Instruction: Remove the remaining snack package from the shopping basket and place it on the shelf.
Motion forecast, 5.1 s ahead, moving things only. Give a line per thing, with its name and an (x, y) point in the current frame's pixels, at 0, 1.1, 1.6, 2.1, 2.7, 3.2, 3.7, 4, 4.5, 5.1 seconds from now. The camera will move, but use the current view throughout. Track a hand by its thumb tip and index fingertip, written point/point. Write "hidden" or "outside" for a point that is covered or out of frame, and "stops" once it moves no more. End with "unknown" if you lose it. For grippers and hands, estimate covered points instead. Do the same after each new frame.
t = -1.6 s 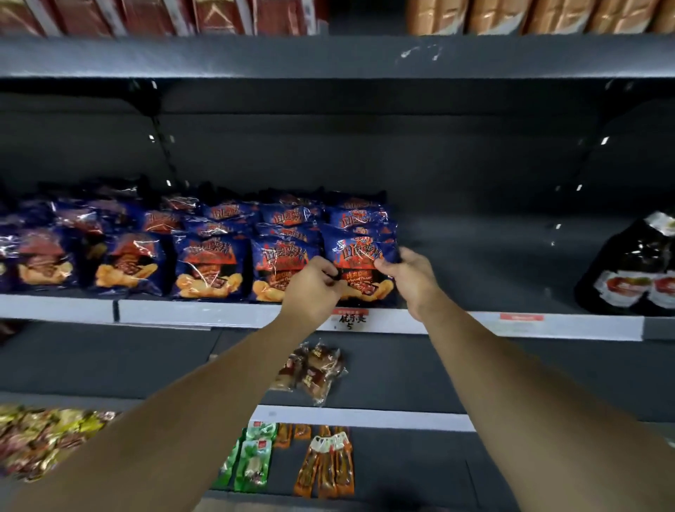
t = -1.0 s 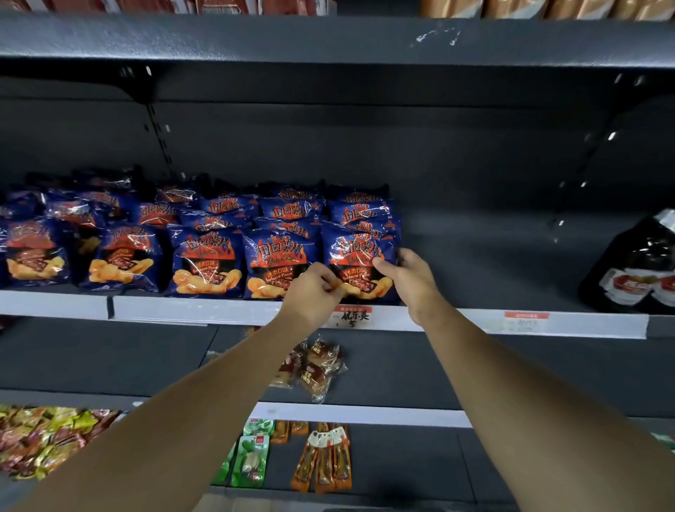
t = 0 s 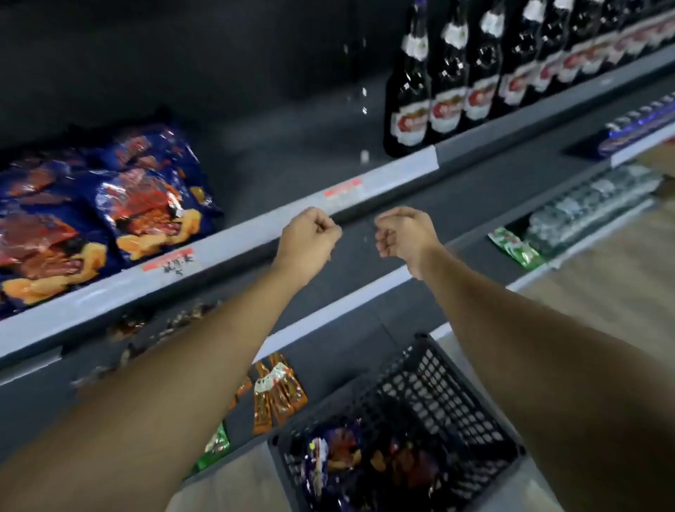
blue chip bag: (335, 449) (339, 435) (356, 443) (404, 363) (379, 235) (263, 142) (221, 102) (220, 106) (217, 127) (213, 119)
left hand: (335, 232)/(333, 235) (322, 459)/(326, 447) (358, 409)/(364, 407) (395, 327)/(396, 327) (358, 191)/(361, 195) (254, 118)/(232, 120) (182, 79)/(178, 83) (162, 73)/(161, 69) (154, 102)/(159, 103) (184, 60)/(190, 65)
right hand: (379, 228)/(381, 227) (355, 439)/(355, 441) (371, 417)/(368, 421) (441, 322)/(416, 345) (405, 194)/(392, 207) (286, 76)/(272, 114) (237, 95)/(233, 91) (232, 97)/(233, 96) (221, 116)/(224, 111) (269, 93)/(265, 93)

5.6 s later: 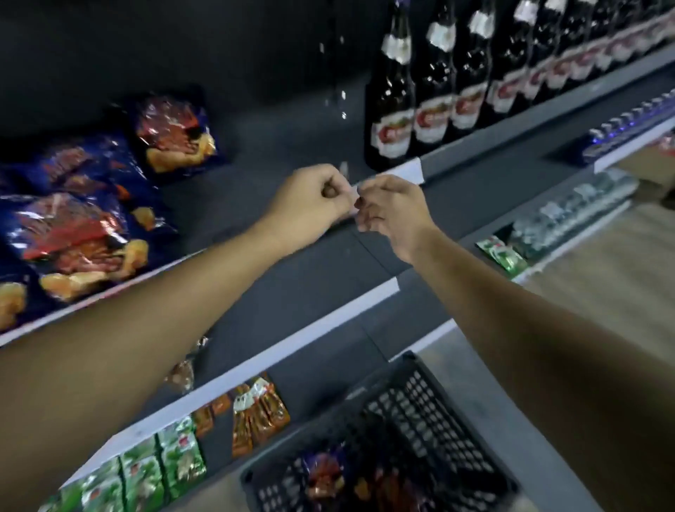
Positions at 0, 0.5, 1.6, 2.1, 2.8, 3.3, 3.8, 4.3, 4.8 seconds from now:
blue chip bag: (389, 471) (389, 471) (389, 473) (414, 421) (331, 198) (180, 113) (190, 136) (188, 154) (180, 146)
left hand: (350, 199)/(346, 205) (394, 370)/(392, 374) (380, 491)/(381, 486) (398, 405)/(392, 406) (292, 187)/(277, 180) (105, 75)/(81, 49) (128, 110)/(111, 103) (127, 132)/(110, 124) (101, 93)/(96, 96)
right hand: (363, 197)/(364, 197) (413, 372)/(412, 375) (420, 460)/(416, 460) (437, 397)/(437, 396) (367, 183)/(368, 157) (220, 91)/(202, 58) (213, 120)/(200, 93) (203, 138)/(187, 107) (215, 117)/(217, 106)

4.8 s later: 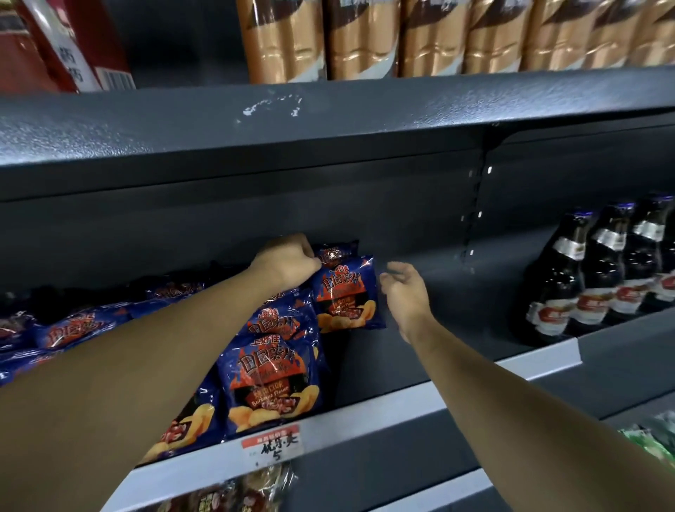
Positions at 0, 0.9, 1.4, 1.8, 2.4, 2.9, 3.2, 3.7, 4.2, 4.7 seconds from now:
blue chip bag: (346, 295) hidden hidden hidden hidden (330, 278) stops
blue chip bag: outside outside outside outside outside outside outside (497, 335) (354, 311) (344, 309)
left hand: (317, 259)/(311, 260) outside outside outside outside outside (553, 486)/(558, 478) (441, 328)/(432, 315) (364, 354)/(351, 332) (368, 361)/(341, 326)
right hand: (383, 278)/(385, 268) outside outside outside outside outside (649, 483)/(654, 479) (503, 292)/(513, 278) (367, 299)/(378, 278) (359, 302)/(370, 285)

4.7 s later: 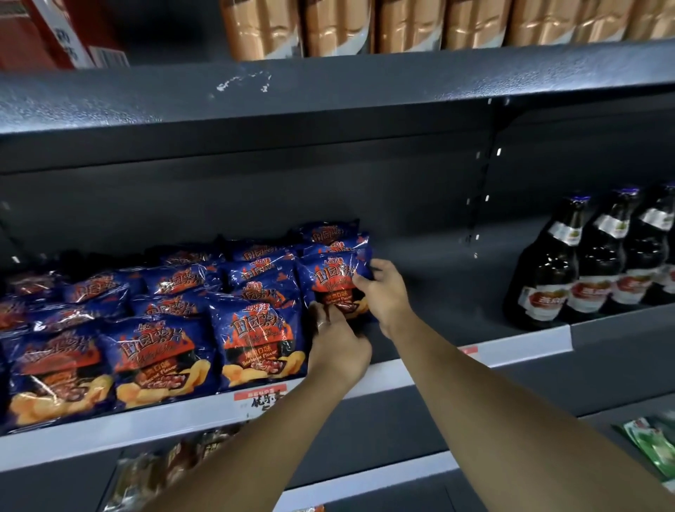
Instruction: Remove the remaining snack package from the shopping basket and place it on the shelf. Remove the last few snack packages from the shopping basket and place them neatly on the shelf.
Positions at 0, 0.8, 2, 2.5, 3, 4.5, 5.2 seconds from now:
blue chip bag: hidden hidden outside outside outside (374, 305) (346, 310)
left hand: (357, 334)/(335, 300) (457, 327)/(458, 335) outside outside outside (347, 311)/(345, 320) (376, 368)/(358, 331)
right hand: (355, 278)/(367, 263) (488, 321)/(487, 323) outside outside outside (402, 280)/(394, 282) (363, 297)/(374, 296)

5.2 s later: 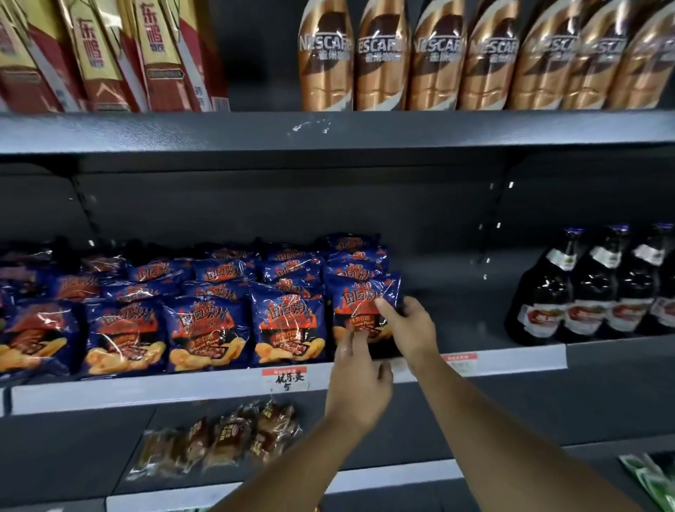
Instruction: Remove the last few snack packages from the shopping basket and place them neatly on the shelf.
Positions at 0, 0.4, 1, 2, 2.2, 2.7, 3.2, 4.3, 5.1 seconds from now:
blue chip bag: hidden hidden hidden outside outside outside outside (449, 268) (410, 263)
left hand: (384, 359)/(371, 327) (423, 364)/(431, 371) outside outside outside outside (461, 462)/(462, 503) (451, 303)/(428, 278) (439, 304)/(430, 293)
right hand: (378, 299)/(387, 300) (459, 345)/(458, 348) outside outside outside outside (495, 507)/(531, 467) (460, 263)/(458, 253) (418, 260)/(424, 249)

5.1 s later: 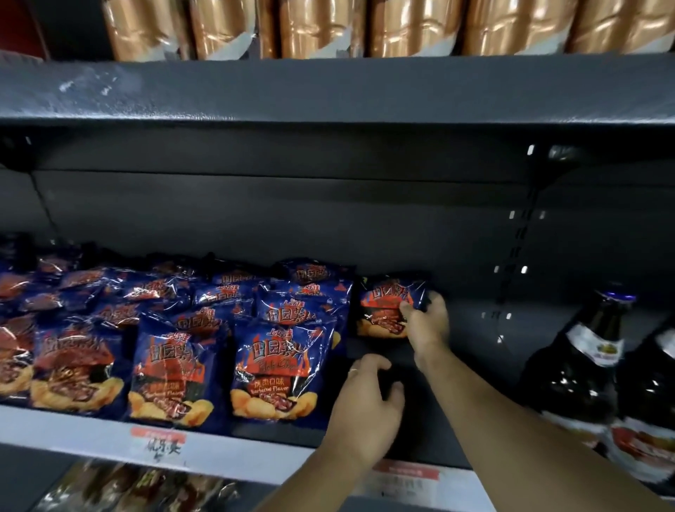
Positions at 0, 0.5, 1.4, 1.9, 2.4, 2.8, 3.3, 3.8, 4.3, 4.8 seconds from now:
blue chip bag: hidden hidden outside outside outside outside outside outside (390, 404) (415, 333)
left hand: (398, 377)/(392, 356) (377, 366)/(385, 376) outside outside outside outside outside outside/(241, 506) (363, 384)/(346, 356) (391, 343)/(357, 310)
right hand: (401, 304)/(414, 291) (414, 337)/(412, 332) outside outside outside outside outside outside (447, 406)/(444, 382) (444, 343)/(442, 339)

